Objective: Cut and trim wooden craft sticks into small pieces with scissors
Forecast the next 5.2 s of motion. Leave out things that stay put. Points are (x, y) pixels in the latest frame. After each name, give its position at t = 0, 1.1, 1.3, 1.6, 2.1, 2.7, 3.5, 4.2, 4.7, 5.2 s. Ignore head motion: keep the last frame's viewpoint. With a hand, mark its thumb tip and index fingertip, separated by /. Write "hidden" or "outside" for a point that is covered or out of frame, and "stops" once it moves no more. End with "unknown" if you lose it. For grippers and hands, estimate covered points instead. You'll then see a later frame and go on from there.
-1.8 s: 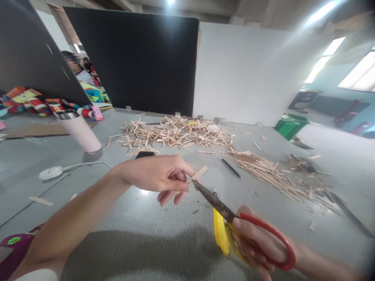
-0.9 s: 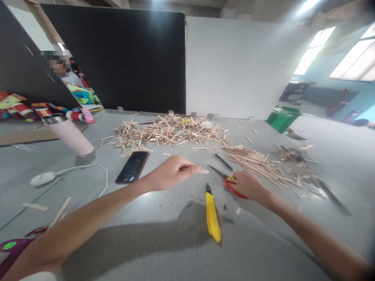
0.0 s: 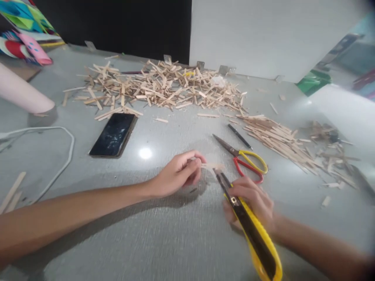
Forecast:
yellow utility knife: (251, 226) (240, 225) (246, 226) (255, 223) (270, 222) (262, 216) (256, 218) (248, 223) (245, 238) (253, 233)
notched wooden craft stick: (210, 166) (203, 177) (193, 174) (195, 158) (211, 171) (214, 172) (205, 179) stops
left hand: (203, 159)/(206, 167) (207, 163)/(208, 169) (201, 152)/(206, 159) (199, 159)/(198, 159) (216, 178)/(215, 185) (214, 182)/(217, 177) (211, 170)/(202, 181) (211, 172)/(203, 183) (209, 175)/(202, 188) (210, 174)/(202, 184)
right hand: (226, 197)/(226, 194) (219, 200)/(214, 197) (221, 202)/(216, 200) (228, 199)/(220, 190) (231, 192)/(231, 187) (230, 189)/(230, 185) (222, 196)/(221, 191) (220, 199)/(216, 194) (220, 205)/(211, 203) (224, 202)/(216, 199)

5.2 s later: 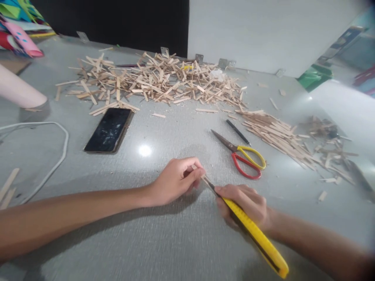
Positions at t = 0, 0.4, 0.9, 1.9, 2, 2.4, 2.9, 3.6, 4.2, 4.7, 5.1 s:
yellow utility knife: (249, 228) (243, 225) (257, 215) (254, 218) (253, 218) (250, 218) (248, 225) (255, 223) (242, 225) (248, 212) (219, 199)
notched wooden craft stick: (201, 175) (200, 172) (197, 165) (204, 169) (204, 169) (205, 169) (205, 170) (205, 170) (204, 167) (203, 157) (214, 145)
left hand: (207, 169)/(200, 180) (203, 158)/(200, 164) (212, 173)/(202, 165) (211, 181)/(209, 178) (212, 182)/(210, 179) (209, 183)/(209, 180) (210, 185)/(208, 182) (209, 184)/(208, 182) (212, 179)/(210, 176) (207, 169)/(206, 163) (202, 149)/(199, 153)
right hand: (221, 197)/(214, 194) (219, 192)/(213, 190) (225, 187)/(221, 179) (217, 192)/(219, 185) (217, 191)/(219, 185) (217, 191)/(217, 185) (220, 189)/(214, 185) (219, 188)/(215, 188) (217, 195)/(209, 191) (222, 185)/(219, 178) (244, 165)/(231, 155)

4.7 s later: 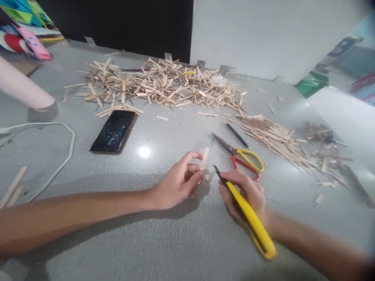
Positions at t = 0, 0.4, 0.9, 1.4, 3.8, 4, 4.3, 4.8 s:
red and yellow handled scissors: (237, 154) (234, 153) (235, 153) (254, 226) (254, 240) (252, 237) (249, 233) (242, 224)
yellow utility knife: (246, 212) (219, 200) stops
notched wooden craft stick: (204, 159) (215, 147) (201, 144) (192, 153) (183, 174) (183, 177) (182, 180) (182, 177)
left hand: (208, 170)/(207, 165) (204, 151)/(200, 155) (186, 128)/(185, 145) (181, 131)/(171, 156) (188, 144)/(178, 171) (188, 147)/(177, 173) (188, 151)/(178, 176) (190, 152)/(171, 178)
right hand: (222, 186)/(219, 179) (243, 168)/(231, 158) (234, 161)/(238, 162) (286, 268)/(233, 221) (261, 247)/(245, 249) unknown

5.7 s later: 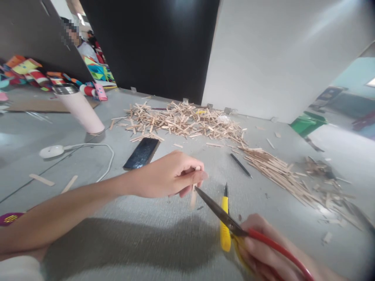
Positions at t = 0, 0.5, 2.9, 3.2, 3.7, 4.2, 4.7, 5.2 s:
red and yellow handled scissors: (243, 233) (241, 229) hidden (251, 224) (249, 225) (247, 227) (252, 219) (249, 199)
notched wooden craft stick: (194, 194) (192, 192) (211, 175) (210, 179) (210, 182) (208, 185) (205, 176) (213, 171)
left hand: (209, 179)/(193, 190) (213, 177)/(194, 189) (201, 177)/(216, 179) (201, 176)/(212, 186) (205, 174)/(206, 188) (204, 177)/(205, 189) (205, 171)/(207, 179) (206, 167)/(210, 174)
right hand: (241, 240)/(249, 264) (239, 234)/(238, 248) unknown

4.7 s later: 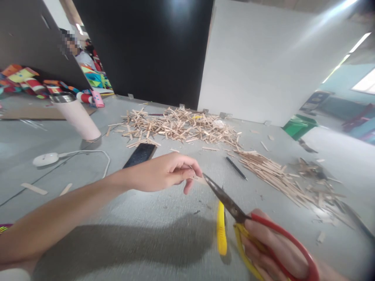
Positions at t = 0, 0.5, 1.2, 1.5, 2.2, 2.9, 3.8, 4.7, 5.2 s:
red and yellow handled scissors: (246, 221) (244, 202) (231, 191) stops
yellow utility knife: (221, 224) (221, 224) (220, 232) (227, 244) (244, 233) (252, 244) (258, 234) (251, 233) (250, 234)
notched wooden craft stick: (199, 180) (207, 175) (208, 179) (208, 183) (205, 170) (199, 192) (213, 196) (211, 200) (212, 200)
left hand: (199, 175)/(202, 182) (200, 171)/(204, 178) (200, 187)/(211, 179) (204, 186)/(203, 184) (206, 179)/(204, 182) (204, 196)/(201, 203) (219, 208)/(215, 207) (216, 211)/(214, 213) (216, 211)/(213, 214)
right hand: (239, 216)/(252, 258) (231, 205)/(245, 217) (229, 215)/(213, 209) (226, 217)/(217, 216) (226, 212)/(223, 202) (228, 225)/(223, 200) (225, 212)/(225, 208) (222, 215)/(221, 210) (221, 216)/(220, 211)

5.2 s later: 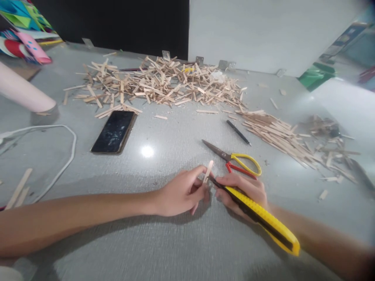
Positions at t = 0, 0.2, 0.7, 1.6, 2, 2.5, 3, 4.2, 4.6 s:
red and yellow handled scissors: (230, 159) (230, 159) (230, 159) (230, 159) (230, 159) (230, 159) (230, 159) (252, 210) (254, 230)
yellow utility knife: (257, 212) (255, 215) (257, 227) (252, 229) (255, 192) (240, 217) (237, 213) (228, 228) (228, 228)
notched wooden craft stick: (208, 172) (207, 171) (208, 172) (206, 173) (204, 166) (201, 165) (200, 148) (186, 151) (188, 176)
left hand: (213, 184)/(211, 186) (212, 185)/(209, 187) (207, 193)/(207, 188) (209, 187)/(210, 185) (211, 179)/(207, 180) (212, 177)/(206, 176) (203, 161)/(201, 157) (184, 115)/(171, 147) (188, 139)/(175, 170)
right hand: (219, 189)/(218, 185) (219, 188)/(216, 185) (220, 187)/(215, 188) (216, 194)/(214, 193) (219, 178)/(219, 179) (210, 195)/(206, 190) (222, 183)/(213, 177) (266, 238)/(238, 222) (258, 260)/(240, 239)

